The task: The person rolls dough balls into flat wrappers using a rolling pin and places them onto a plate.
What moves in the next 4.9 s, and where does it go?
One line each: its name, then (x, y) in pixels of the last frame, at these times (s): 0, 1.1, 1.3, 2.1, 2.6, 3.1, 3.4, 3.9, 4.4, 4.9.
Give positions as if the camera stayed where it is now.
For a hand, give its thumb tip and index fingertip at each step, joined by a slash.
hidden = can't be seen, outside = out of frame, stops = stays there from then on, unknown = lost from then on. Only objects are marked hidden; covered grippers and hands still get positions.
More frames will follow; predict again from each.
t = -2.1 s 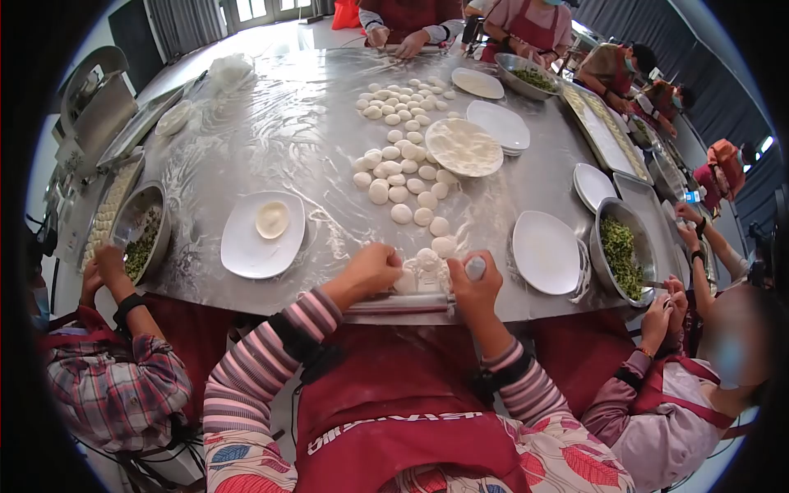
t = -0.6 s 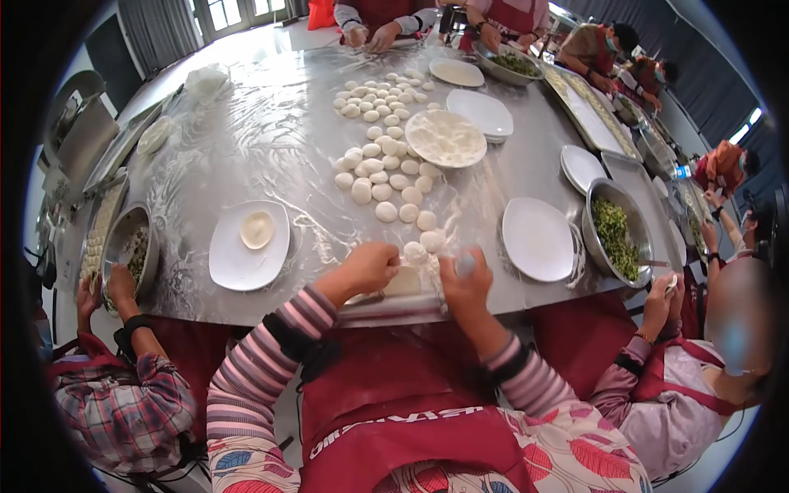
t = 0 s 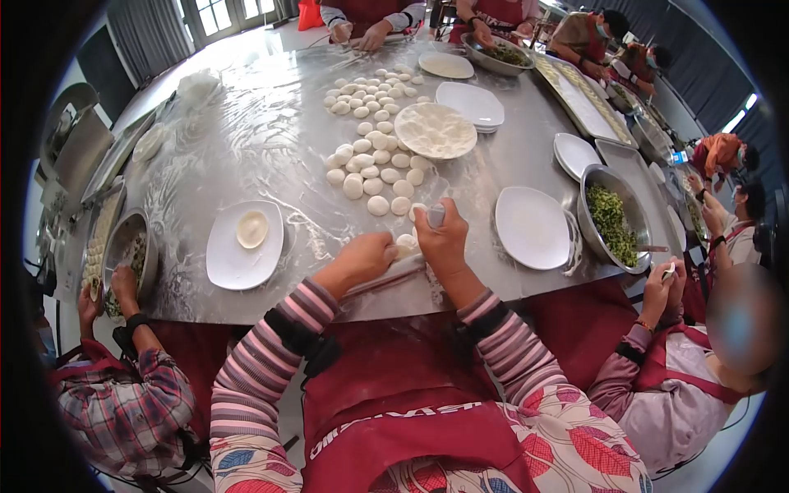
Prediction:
metal rolling pin with upright handle: (390, 274) (389, 300) (412, 303) (400, 301) (398, 287) (385, 297) (383, 280) (382, 298) (383, 272) (384, 276)
white dough piece: (397, 258) (390, 258) (452, 220) (523, 237) stops
white dough piece: (406, 243) (406, 243) (400, 248) (376, 271) (396, 267) (387, 272) (398, 260) (396, 271) (400, 253) (398, 255)
left hand: (394, 255)/(387, 250) (385, 253)/(382, 242) (465, 219)/(461, 205) (382, 269)/(368, 252) (391, 266)/(386, 262) (379, 263)/(377, 260) (387, 260)/(384, 255) (377, 261)/(374, 255) (390, 254)/(386, 250) (385, 253)/(381, 247)
right hand: (417, 213)/(434, 210) (433, 252)/(450, 252) (438, 252)/(453, 249) (432, 250)/(452, 235) (427, 237)/(439, 225) (430, 241)/(447, 243) (419, 219)/(435, 217) (427, 241)/(444, 237) (415, 209)/(431, 204) (419, 214)/(437, 209)

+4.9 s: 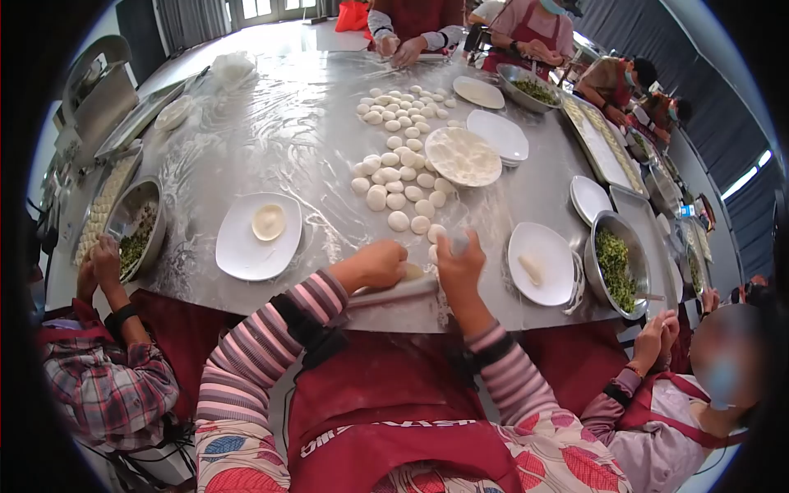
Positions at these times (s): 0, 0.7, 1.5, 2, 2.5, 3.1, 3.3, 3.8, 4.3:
metal rolling pin with upright handle: (397, 291) (398, 285) (422, 314) (392, 302) (393, 289) (395, 288) (391, 301) (394, 285) (398, 285)
white dough piece: (411, 272) (408, 269) (531, 248) stops
white dough piece: (434, 253) hidden hidden (395, 274) (405, 270) (403, 271) (405, 280) (403, 265) (410, 267)
left hand: (401, 268)/(396, 262) (399, 268)/(394, 268) (449, 259)/(458, 252) (391, 262)/(388, 257) (394, 271)/(392, 269) (395, 269)/(392, 264) (395, 278)/(391, 274) (397, 268)/(394, 263) (404, 266)/(401, 261)
right hand: (441, 236)/(458, 233) (440, 232)/(453, 234) (455, 273)/(470, 272) (444, 252)/(460, 252) (438, 232)/(454, 229) (439, 231)/(455, 228) (446, 250)/(461, 250) (435, 225)/(451, 220) (440, 229)/(456, 226)

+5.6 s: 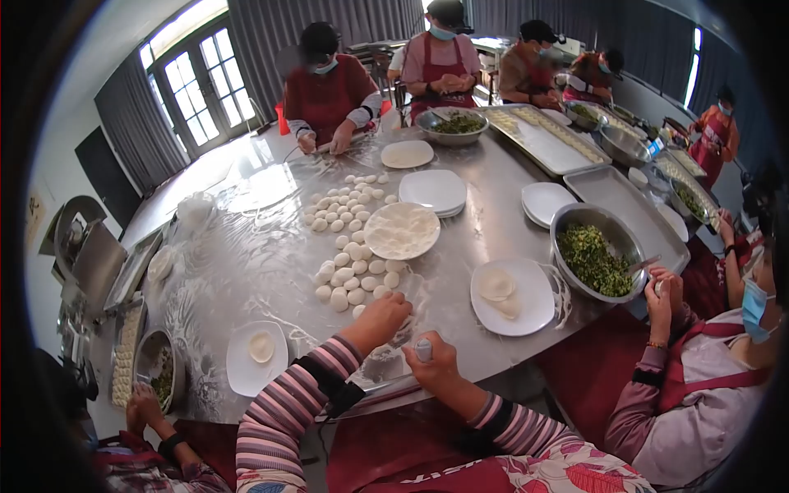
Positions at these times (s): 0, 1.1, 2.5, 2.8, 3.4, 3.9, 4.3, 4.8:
metal rolling pin with upright handle: (380, 393) (368, 394) (370, 383) (369, 398) (370, 381) (364, 370) (388, 394) (383, 398)
white dough piece: hidden (380, 370) (392, 357) (390, 362) (392, 353) (381, 345) (460, 305) (522, 282)
white dough piece: (360, 312) (360, 312) (360, 312) (360, 312) (360, 312) (360, 312) (360, 312) (364, 335)
left hand: (400, 318)/(407, 313) (368, 365)/(365, 363) (374, 361)/(371, 360) (368, 362)/(367, 359) (374, 356)/(372, 352) (372, 352)/(368, 352) (441, 294)/(444, 292) (373, 335)/(373, 324)
right hand: (405, 349)/(418, 344) (403, 345)/(416, 339) (394, 326)/(407, 318) (404, 347)/(417, 340) (391, 324)/(404, 316) (381, 313)/(395, 306) (408, 357)/(422, 352) (408, 357)/(423, 353)

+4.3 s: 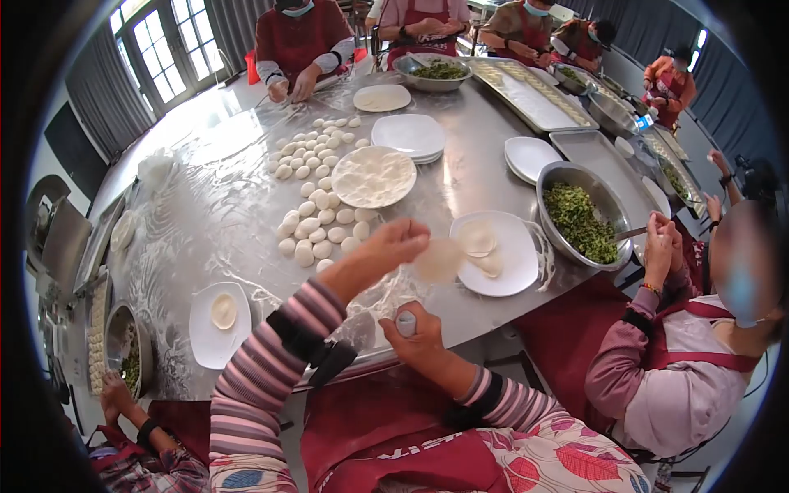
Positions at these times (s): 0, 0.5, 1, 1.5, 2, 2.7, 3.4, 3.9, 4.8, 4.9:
metal rolling pin with upright handle: (362, 364) (357, 367) (343, 337) (347, 357) (345, 361) (345, 346) (343, 331) (345, 336) (361, 361) (355, 366)
white dough piece: (438, 260) (606, 241) stops
white dough piece: (324, 265) (332, 293) (340, 319) (340, 335) (346, 333) (346, 323) (348, 312) (351, 312) (446, 245) (488, 243)
white dough piece: (350, 245) (350, 245) (350, 245) (350, 245) (350, 245) (350, 245) (350, 245) (350, 245) (351, 291) (352, 298)
left hand: (420, 249)/(422, 246) (342, 294)/(342, 282) (340, 318)/(338, 314) (337, 324)/(336, 318) (340, 326)/(340, 321) (342, 317)/(340, 314) (344, 312)/(341, 307) (341, 311)/(340, 307) (411, 236)/(410, 234) (383, 250)/(382, 238)
right hand: (383, 320)/(399, 315) (382, 320)/(400, 316) (354, 277)/(369, 271) (375, 297)/(391, 289) (374, 303)/(390, 298) (364, 284)/(379, 277) (356, 270)/(369, 262) (356, 272)/(369, 266) (383, 313)/(398, 311) (383, 315)/(399, 312)

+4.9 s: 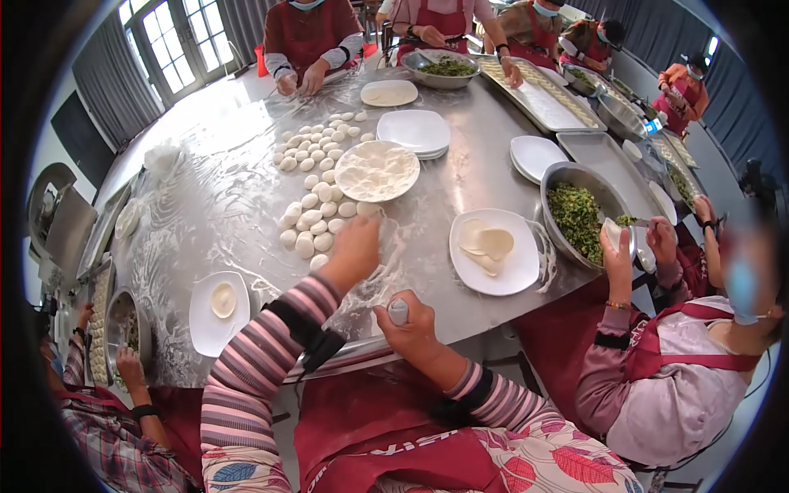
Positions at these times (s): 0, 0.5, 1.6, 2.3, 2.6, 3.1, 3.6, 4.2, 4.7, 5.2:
metal rolling pin with upright handle: (349, 359) (337, 354) (339, 343) (352, 325) (352, 325) (348, 331) (340, 323) (346, 353) (345, 354) (343, 338)
white rounded square plate: (494, 251) (494, 251) (494, 251) (492, 250) (474, 242) (457, 243) stops
white dough piece: (344, 294) (347, 319) (351, 316) (354, 305) (356, 304) (361, 307) (359, 301) (361, 310) stops
left hand: (381, 243)/(382, 232) (337, 310)/(330, 303) (337, 308)/(334, 306) (336, 305)/(335, 303) (337, 305)/(336, 303) (345, 310)/(339, 304) (343, 298)/(343, 297) (338, 307)/(337, 305) (338, 319)/(337, 312) (339, 314)/(337, 313)
right hand: (377, 308)/(393, 306) (366, 299)/(381, 296) (367, 284)/(382, 278) (478, 295)/(483, 282) (462, 288)/(461, 282) (354, 289)/(363, 264) (344, 259)/(360, 254) (369, 294)/(385, 291) (369, 293)/(386, 295) (362, 276)/(378, 272)

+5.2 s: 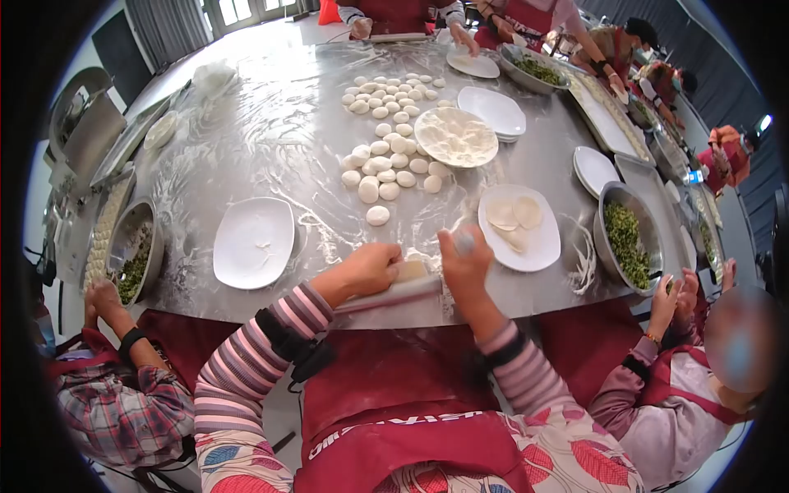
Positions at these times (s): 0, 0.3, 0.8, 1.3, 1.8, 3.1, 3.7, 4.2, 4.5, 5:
metal rolling pin with upright handle: (392, 295) (390, 299) (394, 313) (391, 302) (399, 282) (398, 279) (394, 297) (396, 311) (393, 276) (380, 314)
white dough piece: (411, 271) (406, 270) (530, 209) stops
white dough piece: (377, 216) (377, 216) (386, 242) (396, 270) (411, 264) (413, 258) (409, 270) (411, 275) (409, 257) (246, 243)
left hand: (400, 268)/(394, 267) (403, 264)/(396, 259) (400, 221)/(398, 211) (401, 260)/(396, 258) (405, 263)/(404, 260) (407, 259)/(400, 255) (400, 263)/(396, 260) (397, 261)/(397, 259) (402, 253)/(396, 255) (264, 200)/(257, 189)
right hand: (440, 234)/(457, 234) (444, 241)/(462, 243) (452, 263)/(467, 267) (440, 252)/(452, 253) (436, 219)/(450, 217) (433, 212)/(449, 211) (445, 240)/(462, 236) (451, 253)/(467, 253) (430, 209)/(446, 204) (450, 267)/(466, 268)

